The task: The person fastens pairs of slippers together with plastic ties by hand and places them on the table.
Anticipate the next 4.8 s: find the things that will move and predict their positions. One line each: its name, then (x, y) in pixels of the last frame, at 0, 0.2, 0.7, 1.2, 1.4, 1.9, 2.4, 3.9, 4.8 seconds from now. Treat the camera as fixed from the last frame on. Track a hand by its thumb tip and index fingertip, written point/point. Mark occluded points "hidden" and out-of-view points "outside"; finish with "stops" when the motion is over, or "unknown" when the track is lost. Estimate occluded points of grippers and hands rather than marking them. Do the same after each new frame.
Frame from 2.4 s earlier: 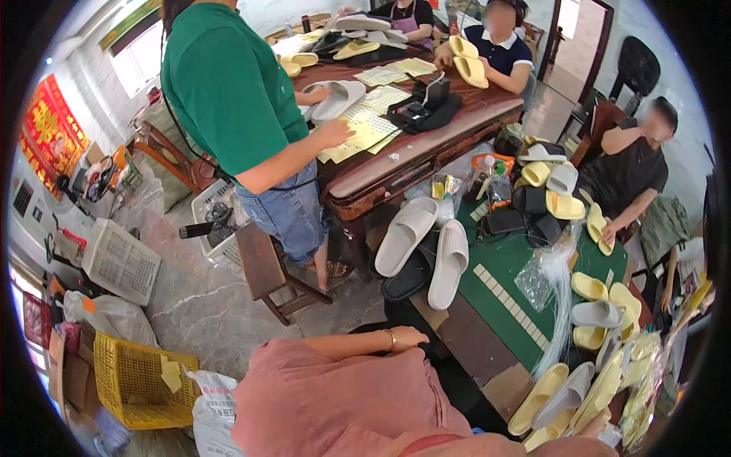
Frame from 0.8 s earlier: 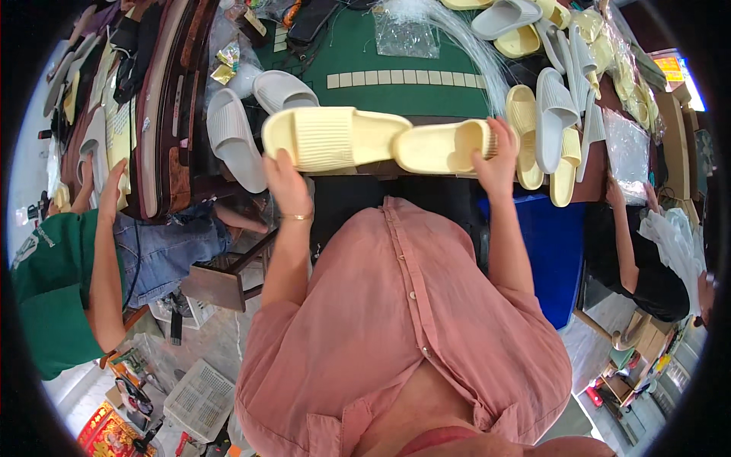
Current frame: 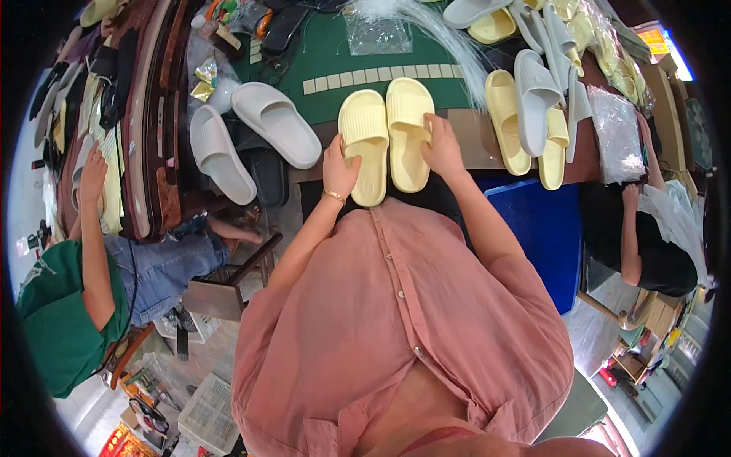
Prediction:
pale yellow slipper: (409, 134) (411, 132) (408, 134) (408, 134) (408, 134) (408, 134) (408, 134) (408, 134) (408, 150)
clear plastic tie: hidden hidden hidden hidden hidden (548, 33) (401, 170) (389, 135) (384, 115)
left hand: (357, 158)/(337, 135) (354, 157)/(338, 135) (344, 168)/(327, 149) (349, 159)/(334, 142) (350, 163)/(335, 148) (360, 153)/(356, 140) (324, 149)/(337, 150) (360, 144)/(355, 156) (340, 105)/(337, 106)
right hand: (428, 140)/(428, 115) (438, 130)/(435, 112) (508, 63)/(510, 60) (514, 59)/(515, 57) (527, 49)/(529, 49) (548, 35)/(548, 35) (410, 181)/(407, 177) (437, 139)/(434, 128) (416, 100)/(421, 103)

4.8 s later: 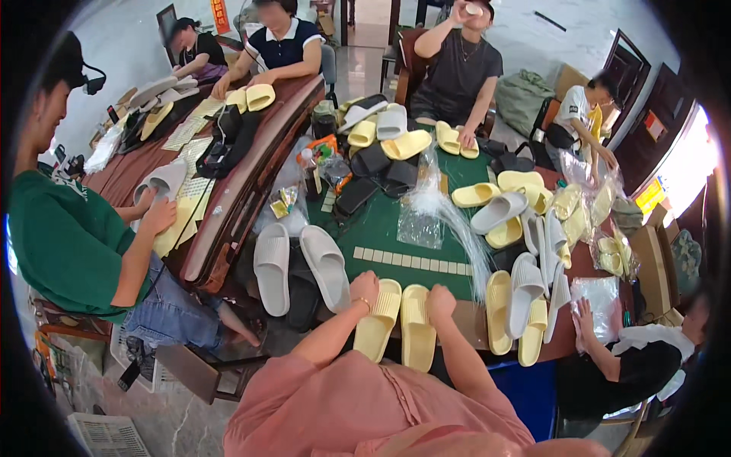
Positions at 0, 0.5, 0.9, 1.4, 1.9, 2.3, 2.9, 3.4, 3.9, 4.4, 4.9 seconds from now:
left hand: (377, 277)/(374, 277) (405, 289)/(403, 287) (405, 289)/(403, 287) (401, 290)/(400, 289) (400, 289)/(399, 286) (403, 295)/(401, 293) (399, 283)/(400, 284) (398, 289)/(400, 289) (400, 286)/(400, 285) (392, 294)/(392, 293) (398, 296)/(398, 295)
right hand: (434, 290)/(436, 293) (418, 284)/(416, 284) (412, 291)/(412, 288) (407, 293)/(408, 291) (406, 290)/(408, 286) (409, 297)/(411, 294) (407, 291)/(408, 290) (405, 294)/(407, 293) (408, 289)/(408, 286) (404, 294)/(407, 285) (406, 297)/(412, 287)

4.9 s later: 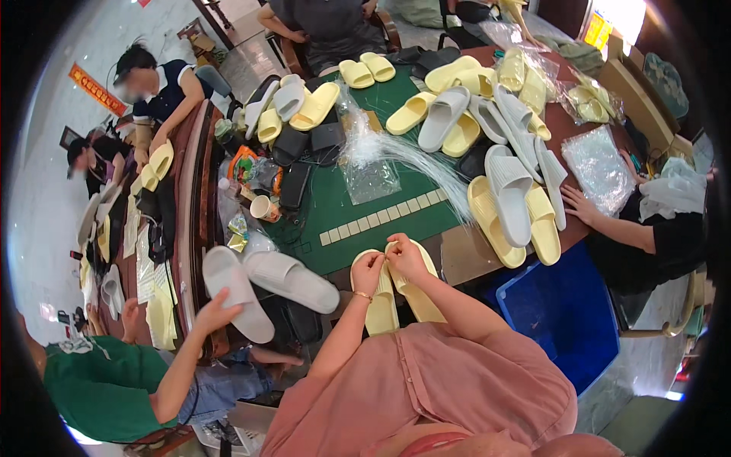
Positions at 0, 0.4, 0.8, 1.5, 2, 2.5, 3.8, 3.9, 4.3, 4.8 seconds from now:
left hand: (383, 257)/(383, 255) (381, 250)/(382, 250) (384, 250)/(384, 248) (387, 251)/(386, 249) (376, 253)/(376, 251) (365, 249)/(365, 248) (376, 245)/(375, 245) (375, 244)/(373, 244) (369, 249)/(364, 246) (406, 295)/(394, 294)
right hand: (391, 253)/(391, 240) (390, 248)/(390, 241) (389, 250)/(390, 248) (393, 251)/(393, 250) (385, 252)/(385, 251) (383, 253)/(384, 253) (396, 245)/(396, 245) (397, 244)/(397, 244) (395, 244)/(396, 243) (403, 241)/(401, 234)

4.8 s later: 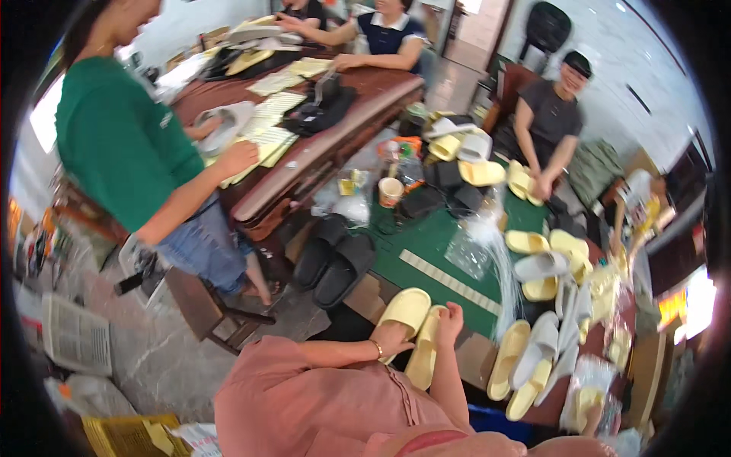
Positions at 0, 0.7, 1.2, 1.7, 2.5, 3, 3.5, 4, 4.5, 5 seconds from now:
pale yellow slipper: (401, 322) (395, 300) (322, 228) stops
pale yellow slipper: (426, 346) (422, 329) (349, 251) (375, 255) stops
pale yellow slipper: hidden hidden hidden (597, 355) (597, 355) (579, 306) (505, 282) (440, 304) (440, 293) (411, 316)
pale yellow slipper: hidden hidden hidden (621, 353) (583, 338) (597, 318) (569, 304) (475, 301) (474, 296) (450, 324)
left hand: (414, 344)/(405, 336) (412, 316)/(406, 312) (339, 243)/(333, 230) (398, 259)/(406, 242) (524, 451)/(553, 456) (432, 314)/(441, 295) (398, 306)/(399, 289) (417, 326)/(414, 305) (434, 307)/(431, 297) (396, 310)/(396, 296)
right hand: (445, 310)/(447, 305) (476, 311)/(479, 308) (480, 329)/(483, 326) (539, 357)/(544, 354) (578, 363)/(570, 365) (581, 348)/(580, 344) (570, 352)/(571, 341) (489, 339)/(488, 333) (491, 338)/(489, 332) (447, 364)/(461, 356)

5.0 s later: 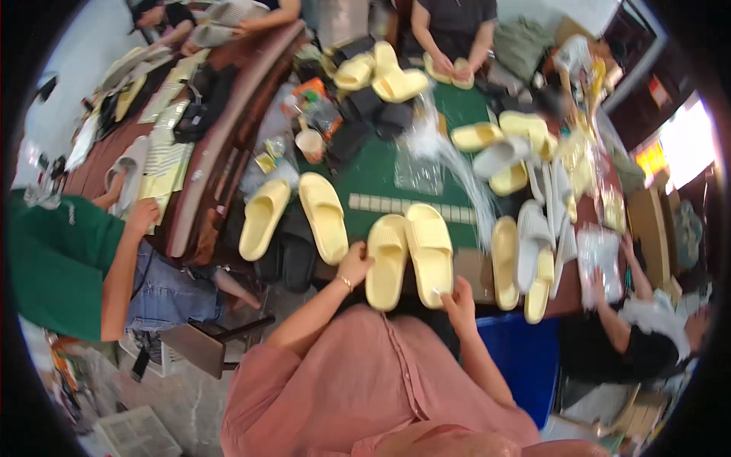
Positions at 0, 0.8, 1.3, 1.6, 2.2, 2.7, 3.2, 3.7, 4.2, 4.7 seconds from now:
pale yellow slipper: (386, 262) (388, 260) (384, 269) (384, 265) (384, 276) (384, 274) stops
pale yellow slipper: (429, 254) (417, 265) stops
left hand: (371, 258)/(365, 244) (382, 250)/(379, 233) (401, 258)/(400, 245) (398, 237)/(393, 227) (399, 226)/(396, 225) (401, 226)/(397, 225) (398, 231)/(394, 231) (402, 233)/(398, 232) stops
right hand: (444, 293)/(456, 278) (442, 263)/(444, 260) (416, 227)/(421, 228) (409, 210)/(412, 211) (402, 232)/(404, 229) (412, 230)/(411, 229) stops

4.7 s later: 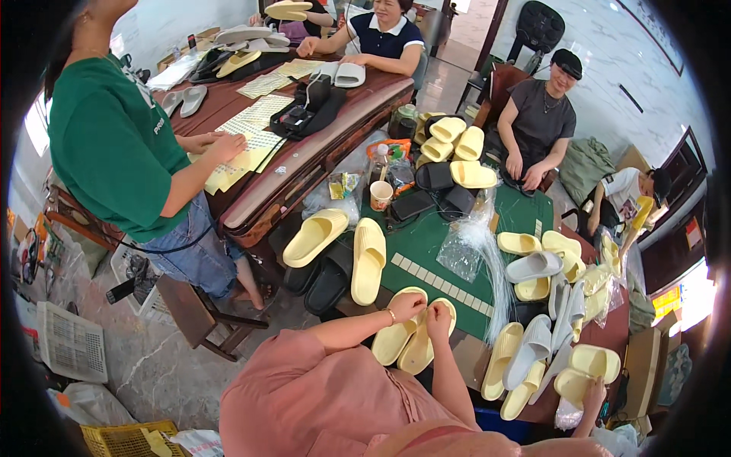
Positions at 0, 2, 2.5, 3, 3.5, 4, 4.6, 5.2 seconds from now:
pale yellow slipper: (397, 328) (397, 326) (393, 327) (396, 324) (396, 324) (385, 298) (315, 228) (326, 232)
pale yellow slipper: (426, 338) (423, 335) (422, 339) (426, 337) (425, 338) (409, 327) (342, 253) (356, 258)
left hand: (425, 306)/(423, 305) (417, 300)/(415, 299) (414, 304)/(410, 301) (416, 303)/(415, 300) (392, 324)/(390, 313) (399, 312)/(390, 311) (330, 254)/(324, 240) (350, 263)/(348, 254)
right hand: (432, 308)/(432, 308) (426, 305)/(427, 302) (421, 309)/(422, 308) (425, 309)/(425, 307) (449, 334)/(454, 329) (446, 340)/(441, 337) (461, 340)/(460, 337) (521, 370)/(535, 377)

